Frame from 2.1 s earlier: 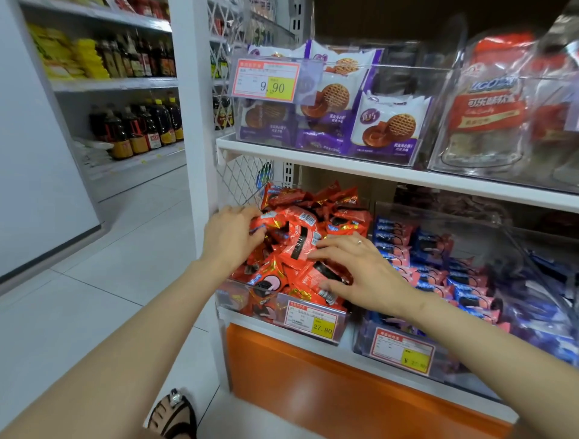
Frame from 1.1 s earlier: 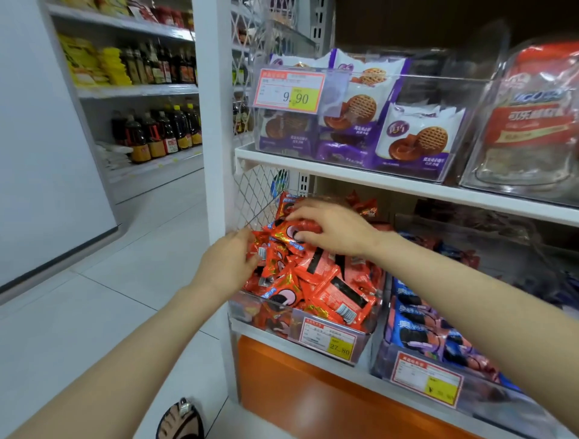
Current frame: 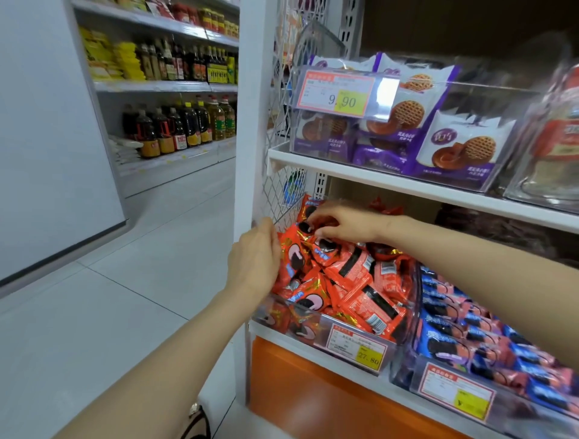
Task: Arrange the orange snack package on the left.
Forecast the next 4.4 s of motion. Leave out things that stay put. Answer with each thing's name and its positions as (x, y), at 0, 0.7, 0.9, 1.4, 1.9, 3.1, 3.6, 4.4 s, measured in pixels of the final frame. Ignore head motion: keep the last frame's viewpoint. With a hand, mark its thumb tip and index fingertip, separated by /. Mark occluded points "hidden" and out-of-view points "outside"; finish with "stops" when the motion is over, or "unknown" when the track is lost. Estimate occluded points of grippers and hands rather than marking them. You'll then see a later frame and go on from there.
orange cookie packet: (293, 258) (289, 251) (297, 245) (372, 249) (386, 263) (386, 266) (385, 270) (391, 273)
orange cookie packet: hidden hidden hidden hidden hidden (293, 248) (358, 210) (350, 232)
left hand: (272, 232)/(272, 236) (264, 230)/(268, 235) (269, 225)/(273, 229) (345, 237)/(346, 239) (349, 237)/(352, 241) (278, 235)/(284, 229) (348, 207)/(349, 204) (297, 237)/(300, 222)
right hand: (313, 233)/(306, 221) (304, 229)/(300, 211) (312, 202)/(314, 190) (393, 243)/(396, 241) (382, 283)/(368, 242) (391, 267)/(380, 238) (400, 276)/(386, 249) (407, 250)/(392, 228)

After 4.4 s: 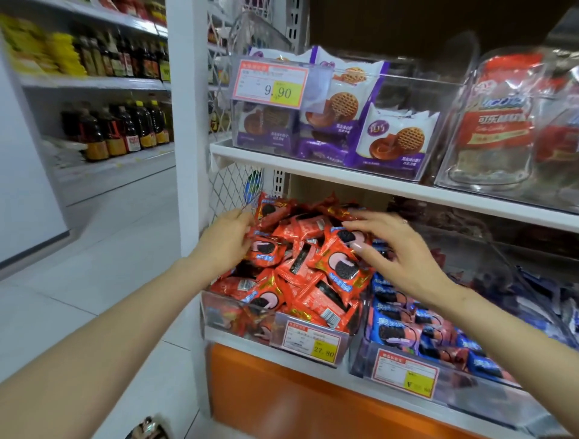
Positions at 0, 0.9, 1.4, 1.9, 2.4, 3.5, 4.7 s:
orange cookie packet: (264, 250) (264, 250) (264, 250) (264, 250) (264, 250) (259, 239) (246, 242)
left hand: (251, 236)/(254, 220) (258, 256)/(258, 234) (255, 256)/(260, 234) (252, 235)/(261, 217) (261, 224)/(256, 206) (249, 239)/(251, 223) (236, 243)/(244, 225)
right hand: (353, 241)/(341, 221) (276, 218)/(274, 210) (269, 205)/(270, 197) (272, 199)/(266, 185) (282, 207)/(274, 187) (271, 224)/(275, 210) (251, 231)/(252, 238)

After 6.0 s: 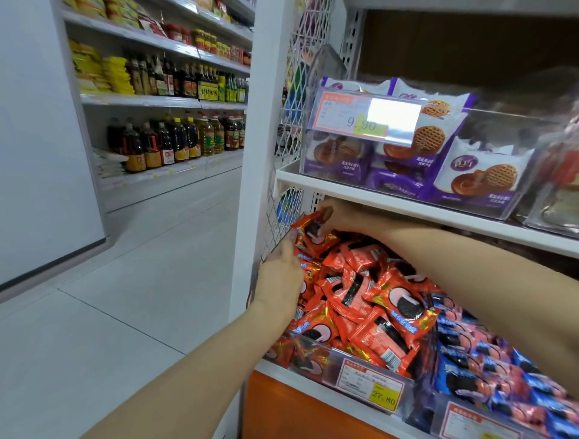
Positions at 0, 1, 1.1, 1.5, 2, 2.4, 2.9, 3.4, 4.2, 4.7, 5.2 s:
orange cookie packet: (314, 231) (308, 246) stops
orange cookie packet: hidden (292, 290) (291, 289) (298, 274) (336, 235) (349, 242) (307, 258) (289, 291) hidden hidden hidden
orange cookie packet: hidden hidden hidden (283, 314) (293, 314) (293, 307) (277, 297) (251, 299) (288, 304) stops
left hand: (279, 269)/(288, 246) (291, 277)/(285, 258) (289, 280)/(286, 262) (291, 264)/(292, 251) (289, 314)/(298, 295) (285, 310)/(299, 291) (278, 283)/(274, 268) (251, 294)/(250, 280) (283, 286)/(288, 275) (285, 287)/(300, 268) (290, 299)/(305, 264)
right hand: (316, 238)/(317, 219) (322, 254)/(295, 229) (320, 251)/(298, 227) (304, 278)/(303, 269) (330, 232)/(337, 205) (348, 240)/(351, 217) (308, 267)/(316, 249) (288, 288)/(292, 274) (347, 274)/(344, 265) (387, 280)/(381, 278) (401, 302)/(409, 281)

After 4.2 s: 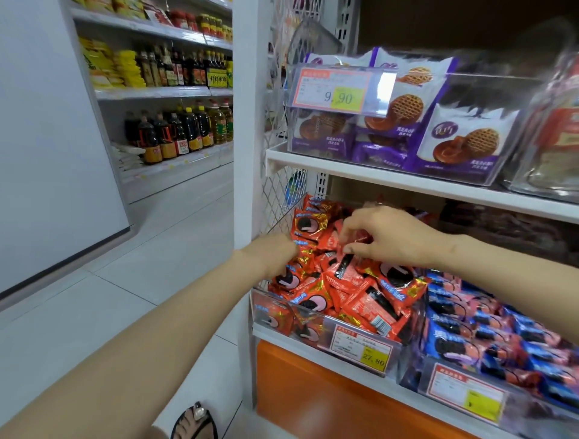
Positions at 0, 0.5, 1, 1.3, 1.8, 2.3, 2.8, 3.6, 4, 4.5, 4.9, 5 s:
orange cookie packet: (398, 278) (398, 278) (395, 274) (393, 273) (384, 264) (297, 261) (285, 276) hidden hidden hidden hidden hidden
orange cookie packet: (313, 299) (313, 299) (313, 299) (313, 299) (313, 299) (313, 299) (316, 294) (307, 279) (280, 283) (276, 282) stops
orange cookie packet: hidden hidden hidden hidden hidden (411, 245) (411, 245) (411, 245) (405, 246) (398, 248) stops
left hand: (283, 262)/(289, 252) (286, 263)/(300, 245) (291, 274)/(306, 241) (304, 238)/(307, 230) (370, 260)/(361, 268) (290, 256)/(297, 239) (278, 277)/(296, 258) (305, 274)/(306, 256) (268, 278)/(277, 268) (292, 284)/(301, 266) (356, 241)/(354, 239) (364, 250)/(360, 247)
right hand: (340, 247)/(338, 240) (376, 251)/(371, 250) (391, 272)/(400, 253) (389, 272)/(391, 246) (387, 259)/(391, 235) (333, 282)/(327, 265) (324, 280)/(324, 275) (319, 266)/(322, 266) (355, 247)/(351, 246) (410, 237)/(404, 231) (398, 263)/(403, 232) (399, 265)/(405, 237)

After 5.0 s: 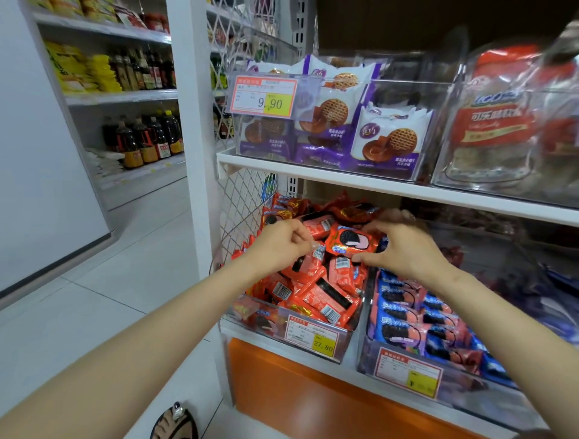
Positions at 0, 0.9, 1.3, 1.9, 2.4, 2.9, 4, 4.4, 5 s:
orange cookie packet: (318, 225) (318, 225) (318, 225) (318, 225) (318, 225) (318, 225) (294, 222) (290, 225) (270, 231)
left hand: (317, 245)/(313, 243) (272, 222)/(267, 206) (267, 227)/(282, 200) (263, 226)/(276, 211) (273, 216)/(267, 201) (262, 228)/(274, 225) (288, 229)/(295, 221) (287, 222)/(284, 213) (272, 226)/(281, 221)
right hand: (350, 258)/(359, 231) (343, 240)/(338, 229) (338, 242)/(331, 236) (335, 228)/(327, 224) (343, 224)/(335, 220) (357, 223)/(347, 217) (300, 228)/(308, 199) (310, 231)/(312, 197) (354, 220)/(342, 208)

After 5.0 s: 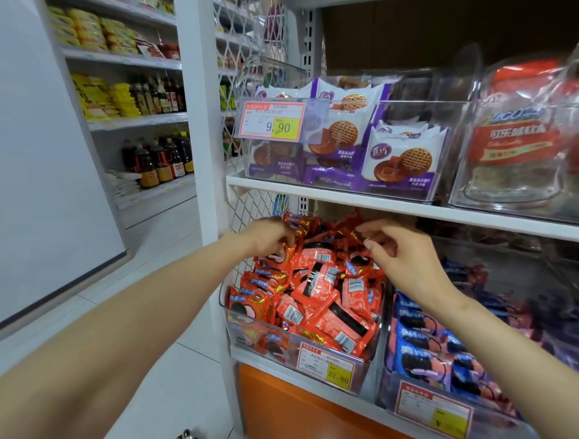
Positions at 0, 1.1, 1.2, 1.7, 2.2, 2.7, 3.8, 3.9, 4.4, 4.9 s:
orange cookie packet: (317, 253) (317, 253) (317, 253) (317, 253) (317, 253) (317, 253) (313, 253) (312, 251) (288, 254) (284, 248)
left hand: (283, 246)/(292, 240) (268, 257)/(269, 224) (268, 258)/(269, 225) (278, 278)/(284, 249) (274, 275)/(288, 251) (273, 267)/(278, 257) (261, 260)/(272, 250) (258, 262)/(269, 255) (292, 244)/(295, 250) (284, 249)/(285, 238)
right hand: (367, 241)/(355, 228) (295, 260)/(300, 250) (301, 256)/(305, 254) (294, 244)/(289, 234) (297, 244)/(294, 241) (280, 266)/(292, 256) (319, 256)/(324, 251) (315, 257)/(320, 244) (304, 264)/(294, 248) (333, 261)/(322, 254)

